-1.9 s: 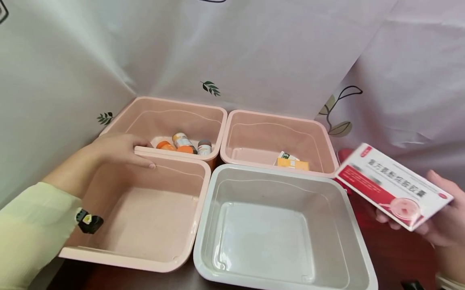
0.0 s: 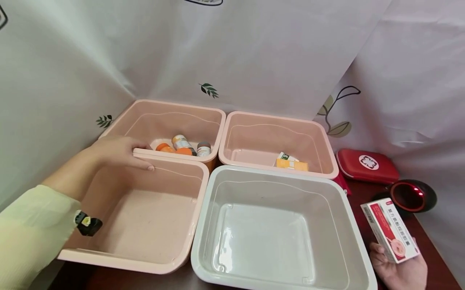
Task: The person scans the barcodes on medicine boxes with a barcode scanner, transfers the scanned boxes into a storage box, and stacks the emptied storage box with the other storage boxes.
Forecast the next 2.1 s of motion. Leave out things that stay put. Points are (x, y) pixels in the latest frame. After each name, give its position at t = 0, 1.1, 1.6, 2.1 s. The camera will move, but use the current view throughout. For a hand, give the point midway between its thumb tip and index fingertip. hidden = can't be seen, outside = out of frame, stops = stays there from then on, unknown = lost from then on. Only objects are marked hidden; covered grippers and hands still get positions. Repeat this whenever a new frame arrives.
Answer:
white and red medicine box: (391, 230) hidden (333, 120) (323, 111)

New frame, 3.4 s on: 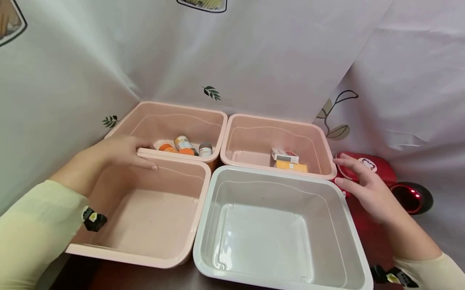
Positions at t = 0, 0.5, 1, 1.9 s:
left hand: (149, 161) (178, 155) (219, 180) (223, 178)
right hand: (336, 169) (330, 194) (337, 201) (350, 207)

